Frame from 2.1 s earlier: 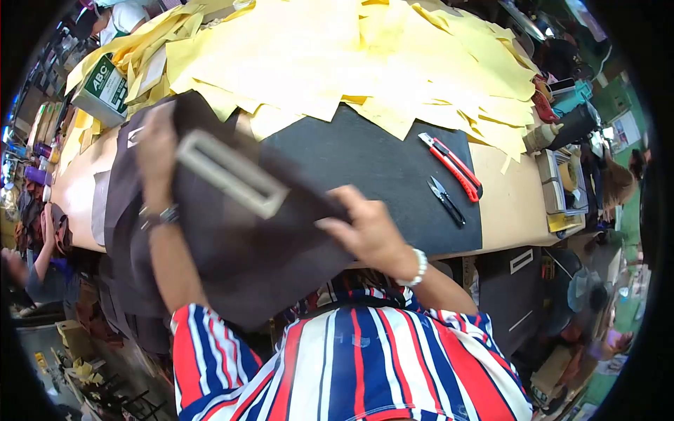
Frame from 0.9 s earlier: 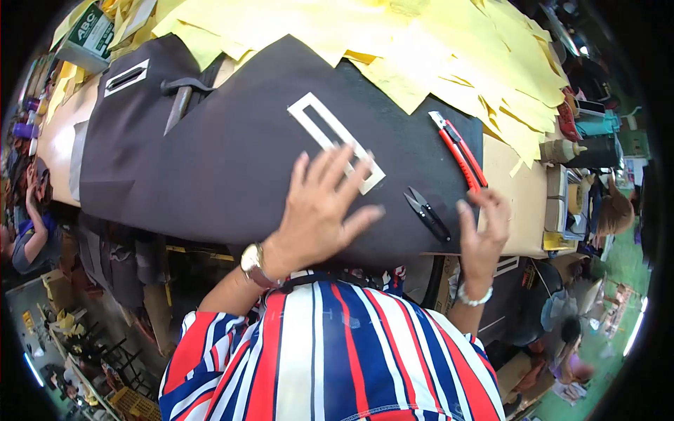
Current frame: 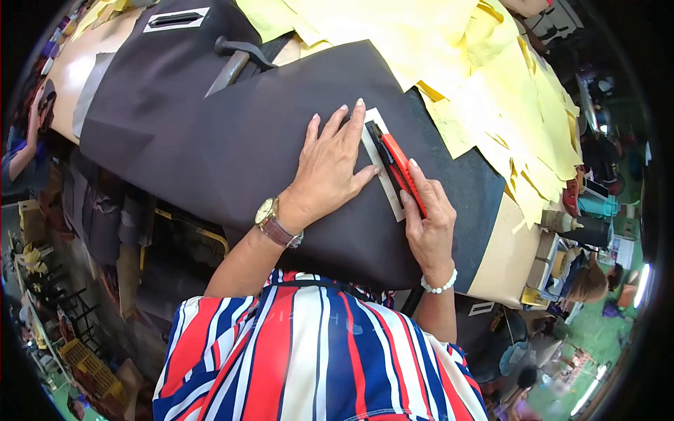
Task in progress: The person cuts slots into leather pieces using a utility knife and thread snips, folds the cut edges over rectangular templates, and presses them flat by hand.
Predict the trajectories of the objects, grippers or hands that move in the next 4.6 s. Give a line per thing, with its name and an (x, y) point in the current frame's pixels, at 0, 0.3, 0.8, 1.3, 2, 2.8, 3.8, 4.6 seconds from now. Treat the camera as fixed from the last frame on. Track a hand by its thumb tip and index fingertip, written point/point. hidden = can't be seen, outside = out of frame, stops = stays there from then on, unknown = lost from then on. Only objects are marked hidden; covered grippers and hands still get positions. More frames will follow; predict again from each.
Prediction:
large dark brown leather panel with slot template: (290, 158) (288, 158) (279, 158) (277, 157) (317, 171) (333, 188) (333, 222) (332, 231)
red utility knife: (400, 168) (398, 167) (400, 140) (414, 164) (459, 225) (487, 217) stops
black thread snips: (444, 252) (444, 252) (444, 252) (444, 252) (444, 252) (467, 241) (407, 200) (404, 199)
left hand: (374, 169)/(361, 105) (373, 168)/(361, 106) (374, 167)/(357, 103) (375, 166)/(355, 100) (335, 129)/(298, 69) (320, 122)/(314, 127) (392, 153)/(383, 155) (393, 168)/(390, 167)
right hand: (408, 193)/(413, 160) (407, 193)/(412, 159) (412, 156)/(410, 137) (426, 184)/(424, 159) (469, 239)/(467, 222) (465, 246)/(466, 239) (417, 190)/(412, 187) (410, 199)/(414, 197)

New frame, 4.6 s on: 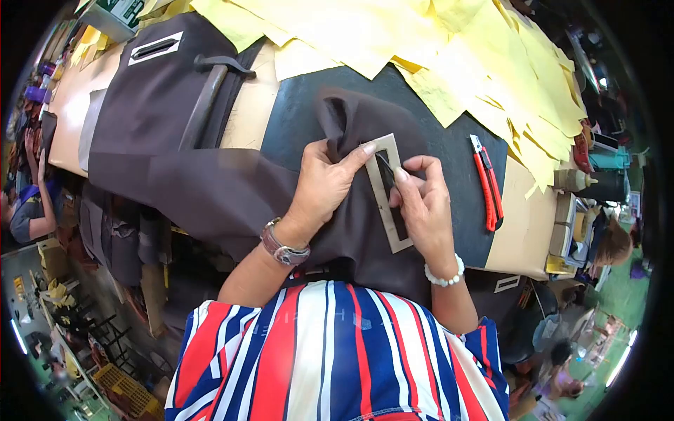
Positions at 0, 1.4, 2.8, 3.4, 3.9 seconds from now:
large dark brown leather panel with slot template: (321, 216) (340, 218) (210, 129) (282, 135) (309, 146)
black thread snips: (394, 175) (429, 200) (483, 213) (465, 197) (421, 188)
left hand: (372, 143)/(371, 143) (399, 162)/(404, 162) (177, 67)/(189, 45) (367, 99)/(358, 100) (387, 138)/(393, 131)
right hand: (398, 172)/(405, 171) (428, 198)/(424, 172) (452, 206)/(455, 178) (470, 184)/(450, 168) (426, 177)/(420, 174)

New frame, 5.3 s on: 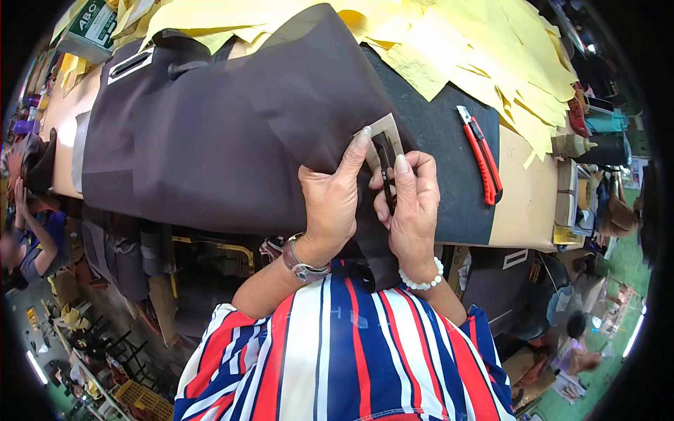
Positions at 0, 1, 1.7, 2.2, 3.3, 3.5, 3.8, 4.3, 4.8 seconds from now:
black thread snips: (386, 177) (456, 183) (461, 187) (467, 191) stops
left hand: (363, 134)/(362, 126) (367, 118)/(367, 111) (376, 143)/(376, 125) (330, 119)/(320, 98) (343, 178)/(344, 174) stops
right hand: (401, 159)/(398, 164) (454, 183)/(463, 174) (388, 116)/(390, 112) (398, 186)/(404, 154) (423, 204)/(423, 185) (423, 185)/(428, 163) (416, 181)/(424, 152) (409, 186)/(426, 143) (403, 183)/(419, 139)

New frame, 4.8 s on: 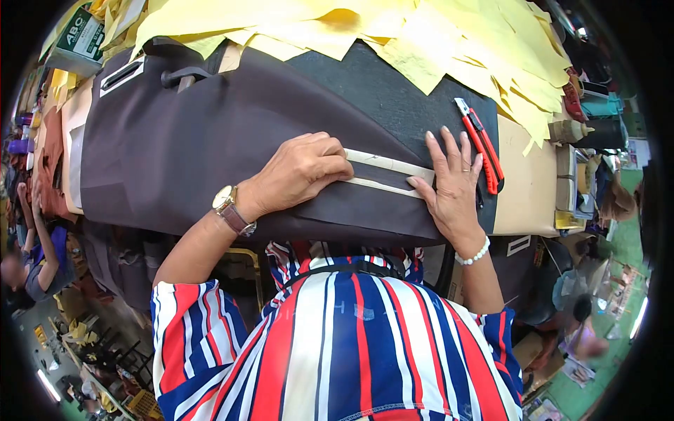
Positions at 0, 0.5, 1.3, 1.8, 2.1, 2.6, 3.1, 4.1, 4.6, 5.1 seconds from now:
large dark brown leather panel with slot template: (258, 145) (255, 146) (245, 150) (242, 160) (188, 142) (321, 20) (342, 102) (335, 104) stops
left hand: (343, 177)/(345, 173) (332, 179)/(332, 170) (314, 175)/(311, 154) (316, 185)/(312, 175) (314, 97)/(188, 55) (286, 60)/(316, 26) (342, 183)/(335, 161) (338, 180)/(343, 171) (296, 200)/(292, 195) (282, 207)/(278, 198)
right hand: (406, 178)/(420, 134) (378, 174)/(385, 126) (333, 167)/(327, 121) (296, 127)/(302, 88) (164, 0)/(186, 10) (528, 49)/(532, 38) (388, 167)/(385, 146) (395, 161)/(393, 142) (370, 161)/(374, 111) (342, 170)/(339, 122)

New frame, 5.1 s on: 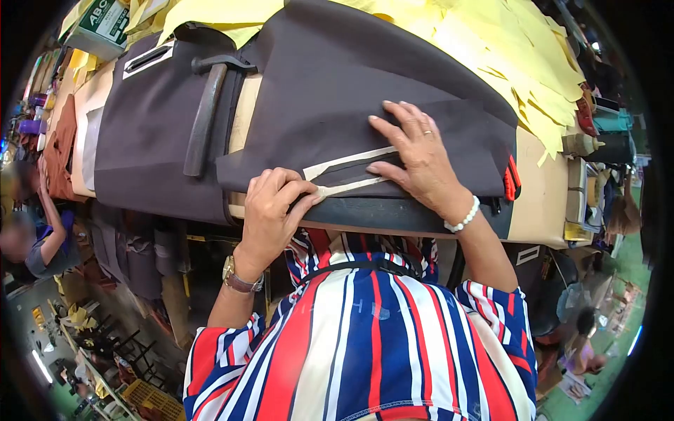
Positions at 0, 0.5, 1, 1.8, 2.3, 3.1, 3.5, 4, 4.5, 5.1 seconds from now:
large dark brown leather panel with slot template: (363, 105) (363, 107) (276, 145) (115, 220) (149, 117) (161, 128) (165, 123) stops
hammer with dark handle: (206, 111) (206, 111) hidden hidden hidden (241, 63) (254, 83) (190, 133) (216, 68) (216, 68)
left hand: (313, 199)/(310, 189) (287, 186)/(265, 142) (120, 226)/(113, 217) (35, 158)/(23, 157) (81, 72)/(75, 70) (177, 40)/(147, 47) (179, 47)/(146, 48) (189, 48)/(150, 49) (186, 49)/(151, 48) (197, 50)/(164, 35)
right hand: (374, 167)/(374, 120) (323, 197)/(319, 124) (317, 197)/(318, 170) (133, 134)/(130, 93) (204, 33)/(222, 9) (241, 63)/(228, 29) (273, 34)/outside (201, 81)/(172, 53) (243, 44)/(236, 12) (512, 256)/(520, 261)

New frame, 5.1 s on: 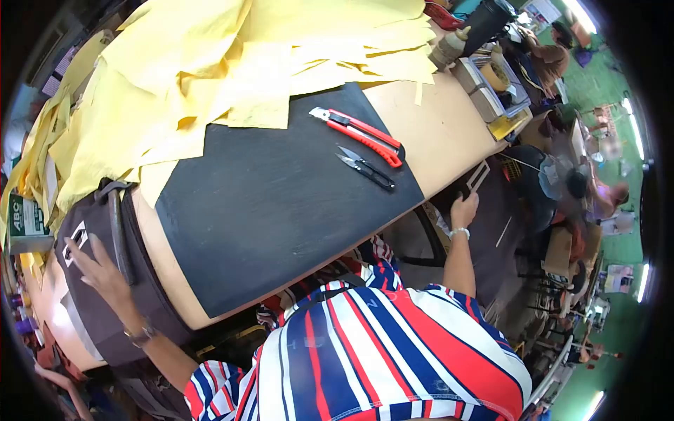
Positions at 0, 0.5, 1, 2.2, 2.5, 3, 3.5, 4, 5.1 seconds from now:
smaller dark brown leather panel with slot template: (487, 216) (487, 216) (482, 216) (161, 236) (277, 268) (260, 290) (253, 296) stops
right hand: (461, 191)/(473, 188) (486, 204)/(494, 212) (486, 237)/(492, 248) (244, 237)/(218, 235) (303, 159)/(271, 179) (259, 261)/(245, 215) (257, 247)/(247, 199) (257, 245)/(255, 221) (273, 251)/(292, 260)

